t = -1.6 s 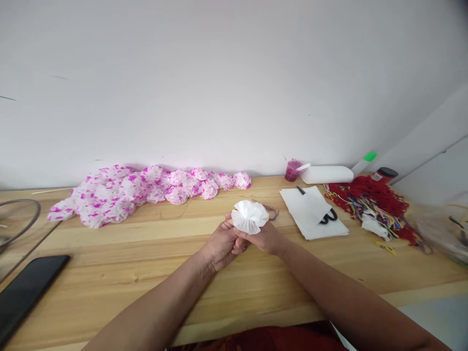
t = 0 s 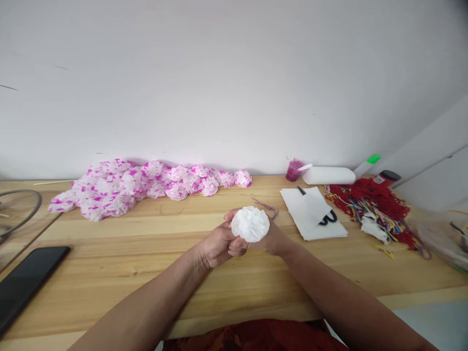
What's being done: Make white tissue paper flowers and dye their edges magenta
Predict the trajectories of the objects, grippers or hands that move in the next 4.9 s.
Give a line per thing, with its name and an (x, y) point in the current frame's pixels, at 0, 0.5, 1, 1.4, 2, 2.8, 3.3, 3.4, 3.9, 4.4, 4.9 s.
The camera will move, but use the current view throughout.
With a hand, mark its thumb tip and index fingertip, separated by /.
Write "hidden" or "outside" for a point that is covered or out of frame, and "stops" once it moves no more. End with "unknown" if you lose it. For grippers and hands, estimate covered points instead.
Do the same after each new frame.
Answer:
white tissue paper flower: (250, 224) (254, 221) (254, 218) (258, 216) (255, 217) (241, 209) (240, 212) (239, 212) (240, 214) (244, 216) (247, 213)
left hand: (249, 240)/(244, 229) (253, 230)/(248, 234) (250, 228)/(250, 236) (250, 221)/(249, 225) (255, 234)/(252, 226) (243, 216)/(243, 224) (242, 216)/(246, 222) (241, 216)/(245, 222) (245, 222)/(242, 227) (247, 229)/(242, 231) (248, 221)/(248, 226)
right hand: (234, 248)/(228, 220) (234, 231)/(240, 221) (234, 228)/(240, 216) (239, 216)/(243, 213) (236, 217)/(240, 213) (232, 234)/(232, 205) (235, 232)/(234, 199) (233, 235)/(229, 205) (232, 238)/(231, 216) (234, 241)/(234, 219) (234, 221)/(235, 208)

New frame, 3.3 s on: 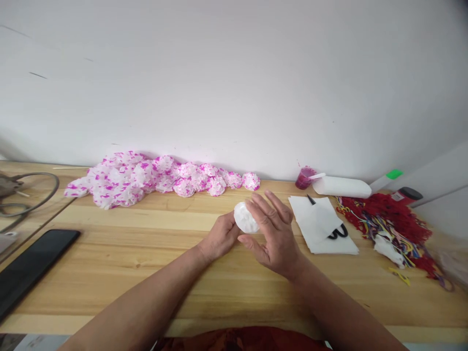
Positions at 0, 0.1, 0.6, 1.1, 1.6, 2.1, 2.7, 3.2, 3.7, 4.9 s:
white tissue paper flower: (246, 216) (245, 217) (246, 218) (250, 221) (254, 219) (253, 216) (251, 212) (246, 213) (247, 211) (257, 222)
left hand: (248, 221)/(251, 227) (247, 220)/(251, 227) (250, 228)/(247, 232) (252, 235)/(246, 236) (253, 226)/(253, 231) (254, 225)/(260, 228) (249, 222)/(251, 233) (249, 226)/(247, 229) (251, 224)/(242, 229) (256, 231)/(251, 235)
right hand: (239, 237)/(242, 203) (238, 239)/(237, 208) (236, 243)/(236, 219) (238, 246)/(239, 223) (240, 225)/(242, 212) (239, 233)/(246, 206) (239, 233)/(247, 231) (241, 229)/(242, 222) (243, 226)/(242, 213) (240, 230)/(245, 210)

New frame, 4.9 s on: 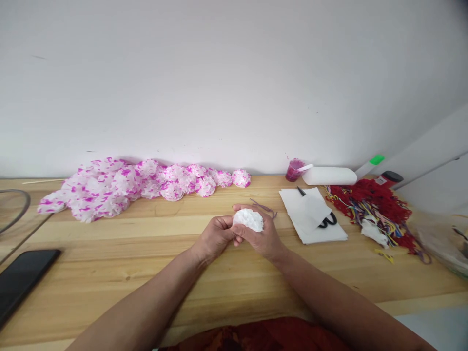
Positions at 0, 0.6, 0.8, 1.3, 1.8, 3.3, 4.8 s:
white tissue paper flower: (248, 220) (249, 220) (251, 219) (248, 222) (246, 220) (231, 203) (230, 201)
white dye applicator strip with magenta tip: (304, 168) (304, 168) (304, 168) (304, 168) (304, 168) (302, 159) (301, 154)
left hand: (247, 230)/(243, 234) (242, 227)/(235, 243) (247, 229)/(241, 241) (250, 235)/(243, 240) (249, 231)/(239, 238) (233, 212)/(229, 216) (230, 209)/(226, 215)
right hand: (231, 230)/(235, 209) (230, 235)/(232, 215) (231, 231)/(235, 214) (227, 241)/(234, 214) (230, 230)/(238, 204) (302, 157)/(302, 158) (302, 150)/(301, 150)

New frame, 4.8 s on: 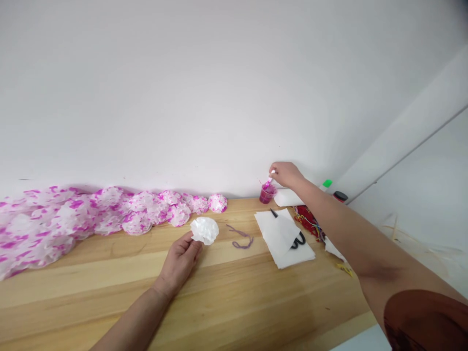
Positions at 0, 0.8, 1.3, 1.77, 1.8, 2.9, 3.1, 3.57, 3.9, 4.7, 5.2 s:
white tissue paper flower: (205, 230) (201, 232) (206, 241) (207, 247) (207, 247) (202, 238) (200, 237) (202, 236) (202, 237) (201, 233) (201, 231)
white dye applicator strip with magenta tip: (271, 179) (276, 179) (230, 218) (222, 228) (223, 228) (224, 235) (225, 238) (213, 250) (224, 235) (223, 245) (224, 238)
left hand: (205, 240)/(200, 247) (203, 243)/(199, 247) (211, 250)/(200, 258) (215, 254)/(201, 267) (215, 254)/(201, 267) (206, 248)/(198, 256) (206, 247)/(200, 252) (206, 248)/(196, 253) (205, 251)/(197, 254) (202, 250)/(195, 250) (204, 242)/(198, 248)
right hand: (271, 176)/(270, 176) (278, 175)/(279, 177) (248, 211)/(248, 215) (240, 216)/(241, 223) (241, 216)/(241, 223) (245, 229)/(245, 230) (245, 233)/(245, 232) (238, 247)/(238, 244) (244, 239)/(244, 235) (242, 246)/(243, 242) (243, 243)/(243, 240)

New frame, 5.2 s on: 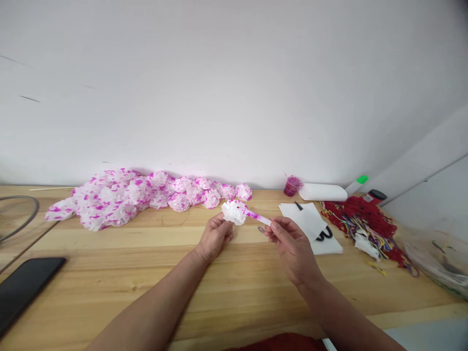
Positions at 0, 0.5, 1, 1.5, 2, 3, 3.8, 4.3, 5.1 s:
white tissue paper flower: (234, 212) (240, 213) (240, 213) (241, 215) (244, 219) (246, 226) (247, 227) (247, 227) (243, 223)
white dye applicator strip with magenta tip: (257, 216) (255, 222) (256, 222) (260, 221) (262, 220) (266, 219) (266, 222) (261, 227) (268, 227)
left hand: (237, 221)/(231, 226) (236, 219)/(236, 226) (237, 219)/(238, 227) (238, 221)/(238, 229) (242, 224)/(243, 231) (245, 230)/(250, 234) (243, 230)/(251, 231) (244, 229)/(248, 234) (247, 230)/(248, 232)
right hand: (273, 224)/(271, 222) (270, 225)/(270, 222) (268, 226)/(268, 223) (269, 227)/(271, 221) (271, 226)/(271, 221) (274, 225)/(274, 219) (279, 231)/(276, 225) (276, 237)/(271, 231) (278, 229)/(276, 226)

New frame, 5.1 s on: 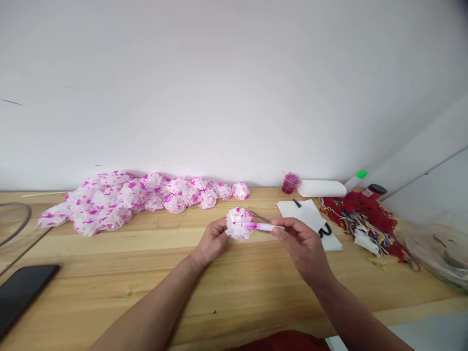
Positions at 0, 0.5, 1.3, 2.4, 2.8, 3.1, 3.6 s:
white tissue paper flower: (239, 223) (239, 225) (237, 221) (236, 218) (232, 215) (230, 212) (212, 206)
white dye applicator strip with magenta tip: (263, 227) (264, 223) (267, 225) (305, 185) (300, 180) (299, 181) (297, 183)
left hand: (243, 231)/(245, 232) (244, 233)/(234, 244) (241, 231)/(233, 239) (236, 228)/(230, 232) (233, 226)/(231, 228) (231, 222)/(229, 225) (211, 210)/(212, 216)
right hand: (275, 229)/(273, 226) (274, 227)/(274, 225) (279, 230)/(278, 225) (314, 189)/(315, 188) (303, 179)/(303, 178) (286, 188)/(287, 184) (225, 246)/(225, 252)

